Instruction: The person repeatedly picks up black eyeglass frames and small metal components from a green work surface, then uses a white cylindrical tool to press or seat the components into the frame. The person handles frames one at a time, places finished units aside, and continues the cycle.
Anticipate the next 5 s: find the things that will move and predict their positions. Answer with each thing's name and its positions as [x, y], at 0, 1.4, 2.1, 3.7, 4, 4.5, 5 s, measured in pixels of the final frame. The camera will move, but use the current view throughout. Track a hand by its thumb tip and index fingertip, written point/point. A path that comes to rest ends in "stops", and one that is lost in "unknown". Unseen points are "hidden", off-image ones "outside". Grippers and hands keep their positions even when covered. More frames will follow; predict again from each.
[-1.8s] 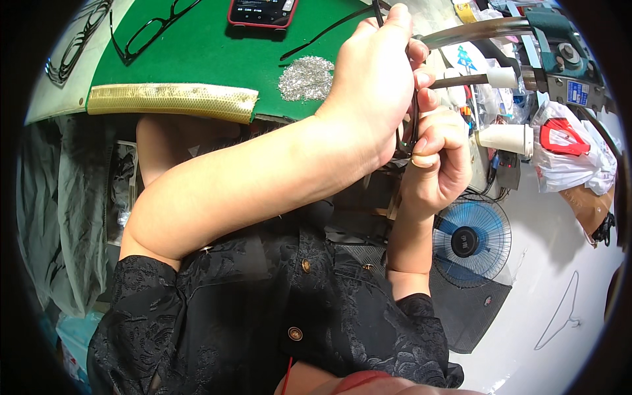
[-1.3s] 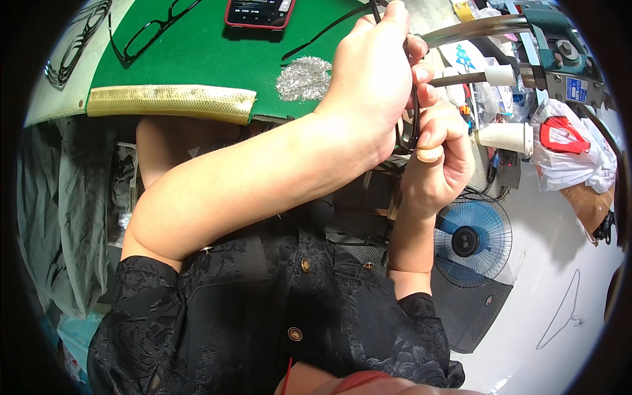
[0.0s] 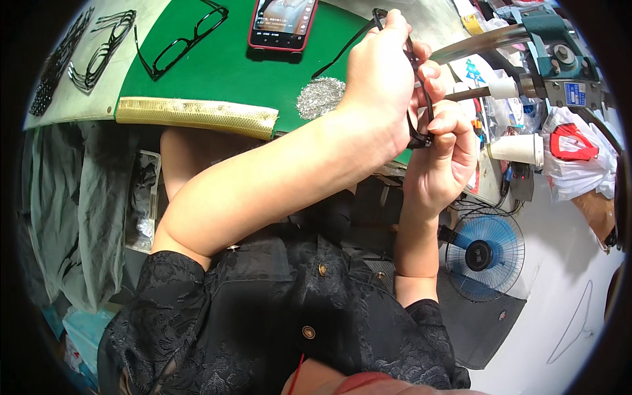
black eyeglass frame: [419, 79] [485, 70] [499, 69] [498, 73] [499, 75] [456, 151] [462, 95]
dark metal press lever: [604, 136] [604, 136] [604, 136] [587, 133] [593, 132] [606, 133] [606, 133]
left hand: [389, 17]/[411, 48] [465, 13]/[479, 36] [484, 18]/[491, 34] [483, 21]/[488, 28] [486, 12]/[491, 19] [440, 128]/[449, 106] [487, 68]/[485, 78]
right hand: [448, 135]/[428, 128] [463, 115]/[453, 113] [487, 104]/[473, 108] unknown

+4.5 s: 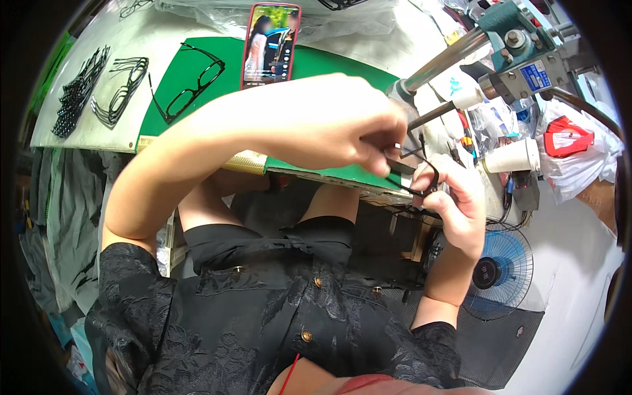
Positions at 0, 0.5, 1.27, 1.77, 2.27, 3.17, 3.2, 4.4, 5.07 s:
black eyeglass frame: [413, 166] [425, 114] [482, 131] [478, 103] [469, 120] [140, 163] [98, 151] hidden hidden
black eyeglass frame: [195, 90] [195, 90] [195, 90] [195, 90] [195, 90] [195, 90] [195, 90] [191, 88] [232, 124]
left hand: [390, 147]/[398, 126] [445, 82]/[449, 92] [493, 128]/[490, 147] [478, 122]/[480, 134] [480, 111]/[480, 116] [134, 148]/[138, 133] [114, 144]/[117, 130] [198, 62]/[210, 50] [238, 134]/[247, 103]
right hand: [426, 193]/[424, 172] [415, 164]/[426, 145] [599, 152]/[600, 149] unknown

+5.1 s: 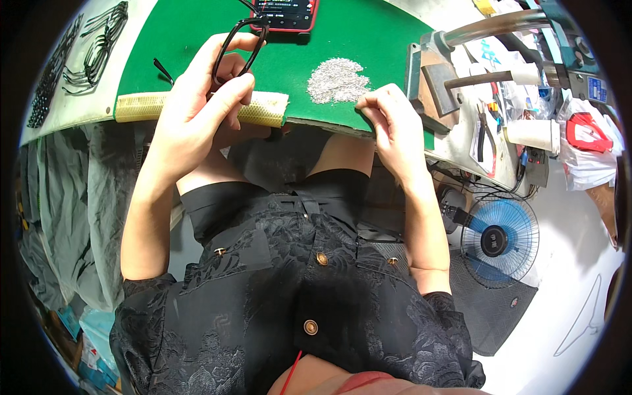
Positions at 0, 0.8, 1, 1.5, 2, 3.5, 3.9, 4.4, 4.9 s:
black eyeglass frame: [232, 67] [244, 77] [235, 79] [245, 81] [247, 87] [404, 165] [406, 166] [417, 169] [414, 167]
left hand: [244, 79]/[254, 39] [252, 94]/[260, 51] [246, 94]/[256, 53] [255, 102]/[265, 56] [258, 107]/[265, 57] [401, 192]/[410, 154] [399, 191]/[404, 152] [410, 199]/[420, 163] [400, 194]/[409, 160]
right hand: [366, 110]/[366, 105] [363, 104]/[370, 102] [373, 105]/[374, 102] [364, 111]/[370, 105] [362, 112]/[372, 107] [445, 135]/[435, 129] [435, 131]/[433, 131] [457, 149]/[446, 141] [434, 142]/[437, 140]

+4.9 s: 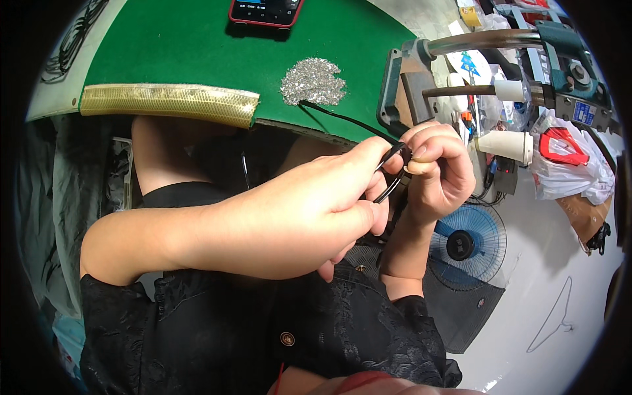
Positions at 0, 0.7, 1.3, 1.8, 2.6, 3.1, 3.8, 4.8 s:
black eyeglass frame: [389, 178] [387, 175] [387, 172] [387, 171] [377, 155] [257, 102] [297, 93] [365, 152]
left hand: [376, 208]/[385, 170] [373, 208]/[384, 171] [373, 203]/[385, 171] [371, 205]/[383, 164] [374, 184]/[388, 143] [295, 92]/[313, 44] [310, 118]/[337, 68] [373, 182]/[384, 139]
right hand: [414, 155]/[416, 152] [412, 155]/[418, 150] [398, 152]/[417, 148] [411, 147]/[416, 145] [429, 128]/[424, 119] [348, 59]/[351, 60] [318, 41]/[329, 42] [419, 124]/[402, 116]

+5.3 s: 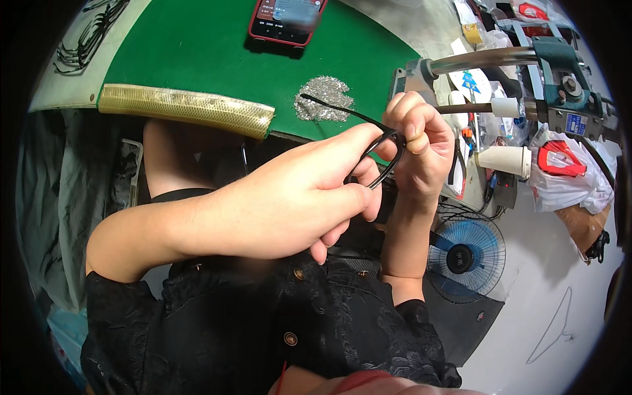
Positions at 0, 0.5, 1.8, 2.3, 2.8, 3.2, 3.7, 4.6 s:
black eyeglass frame: [373, 163] [395, 152] [497, 147] [494, 151] [491, 133] [463, 111] [419, 116] [68, 85]
left hand: [372, 189]/[383, 157] [408, 178]/[410, 151] [512, 125]/[514, 119] [511, 129]/[510, 122] [507, 131]/[507, 122] [451, 134]/[453, 124] [371, 142]/[407, 118] unknown
right hand: [410, 143]/[404, 135] [442, 130]/[422, 120] [547, 175]/[538, 169] unknown

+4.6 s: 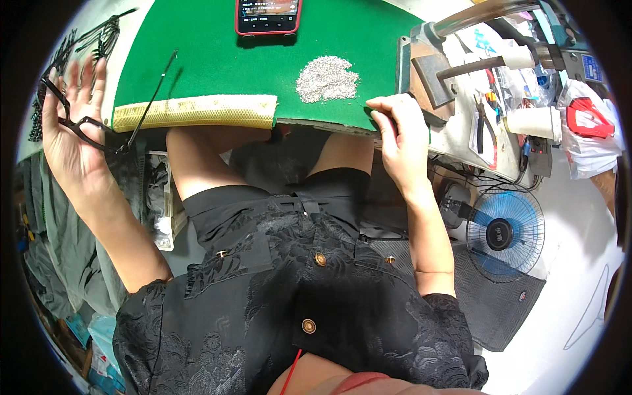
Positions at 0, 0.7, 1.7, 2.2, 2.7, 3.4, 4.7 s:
black eyeglass frame: [77, 120] [142, 102] [282, 21] [417, 158] stops
left hand: [52, 95]/[63, 77] [143, 92]/[165, 28] [284, 104]/[305, 34] [407, 193]/[418, 154] [404, 195]/[413, 157] stops
right hand: [375, 114]/[374, 105] [369, 102]/[365, 99] [369, 108]/[377, 108] [452, 129]/[442, 122] [437, 130]/[441, 127] [434, 139]/[443, 132] [451, 140]/[446, 131]

